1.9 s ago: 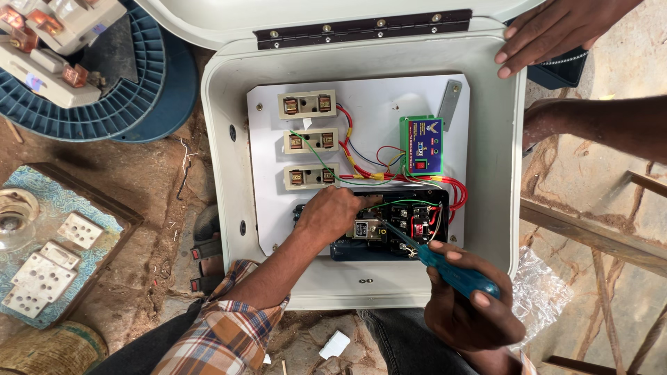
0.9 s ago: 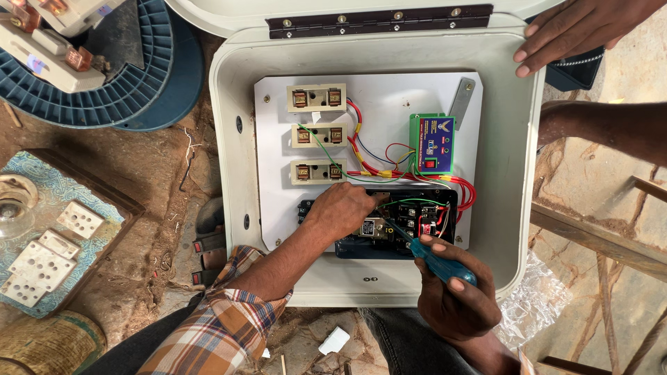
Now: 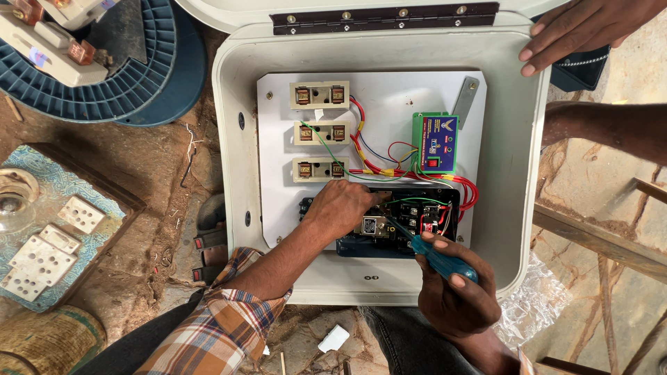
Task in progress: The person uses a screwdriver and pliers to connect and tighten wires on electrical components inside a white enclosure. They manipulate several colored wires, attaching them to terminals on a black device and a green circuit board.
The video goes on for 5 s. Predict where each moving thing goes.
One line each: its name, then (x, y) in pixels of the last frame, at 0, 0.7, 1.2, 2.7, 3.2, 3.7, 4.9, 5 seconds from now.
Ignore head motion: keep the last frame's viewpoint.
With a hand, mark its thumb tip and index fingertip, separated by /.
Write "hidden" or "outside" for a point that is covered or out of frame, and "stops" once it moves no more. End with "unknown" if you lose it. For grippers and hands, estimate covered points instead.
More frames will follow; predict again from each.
blue-handled screwdriver: (428, 253) (409, 265) (402, 253) (400, 253) (405, 256) (616, 367) (492, 333) (492, 333)
thin green wire: (346, 174) (343, 174) (342, 173) (343, 174) (344, 174) (336, 167) (474, 195) (470, 195)
left hand: (359, 202)/(389, 191) (360, 203)/(382, 200) (365, 202)/(376, 203) (362, 198)/(374, 200) (358, 199)/(378, 199) (330, 135)/(318, 141) (470, 191)/(465, 182) (471, 195)/(466, 188)
right hand: (422, 258)/(456, 271) (400, 278)/(401, 289) (419, 276)/(427, 266) (408, 290)/(419, 274) (411, 293)/(430, 278) outside (487, 204)/(489, 189) (482, 208)/(485, 192)

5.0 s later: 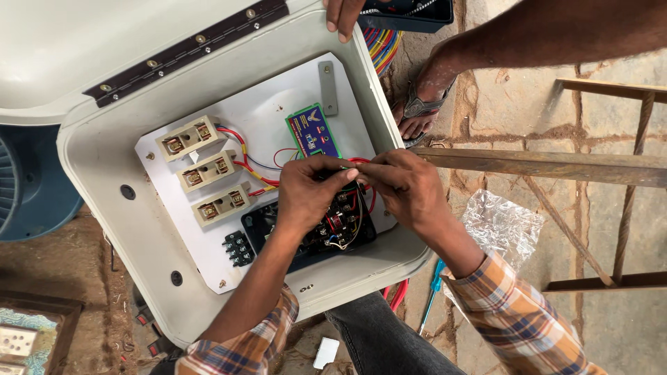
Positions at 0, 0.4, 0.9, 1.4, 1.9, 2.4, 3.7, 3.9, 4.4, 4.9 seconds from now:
red-handled pliers: (396, 295) (396, 295) (396, 295) (396, 295) (396, 295) (396, 295) (523, 245) (527, 232) (516, 229) (354, 165)
thin green wire: (352, 173) (354, 185) (341, 175) (336, 178) (336, 177) (349, 175) (333, 195) (334, 194) (333, 192) (328, 195)
left hand: (354, 173)/(351, 167) (345, 194)/(346, 188) (350, 207)/(348, 193) (351, 211)/(353, 193) (354, 194)/(355, 195) (358, 198)/(353, 187) (316, 177)/(317, 169) (314, 176)/(315, 173) (315, 181)/(314, 181) (308, 178)/(308, 175)
right hand: (366, 181)/(361, 166) (383, 185)/(382, 182) (378, 185)/(386, 190) (374, 187)/(384, 192) (374, 186)/(380, 189) (379, 189)/(373, 183) (487, 278)/(494, 267) (488, 271)/(489, 262) (480, 272)/(475, 254) (380, 211)/(363, 187)

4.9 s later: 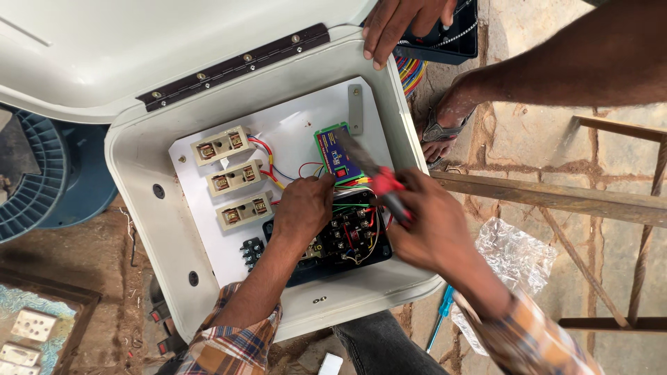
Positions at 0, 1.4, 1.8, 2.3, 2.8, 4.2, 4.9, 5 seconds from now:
red-handled pliers: (377, 178) (306, 169) (404, 171) (425, 229) (419, 224) (423, 313) stops
thin green wire: (348, 205) (337, 201) (363, 200) (388, 196) (389, 200) (385, 206) (387, 211) (388, 211)
left hand: (330, 187)/(330, 184) (329, 201)/(322, 197) (354, 197)/(352, 193) (390, 203)/(387, 201) (392, 204)/(391, 205) (378, 206)/(376, 202) (382, 221)/(381, 213) (380, 219)/(378, 213)
right hand: (401, 223)/(385, 200) (333, 191)/(335, 178) (403, 210)/(386, 178) (449, 292)/(407, 242) (442, 284)/(417, 263) (494, 271)/(507, 268) (398, 221)/(398, 213) (396, 221)/(399, 214)

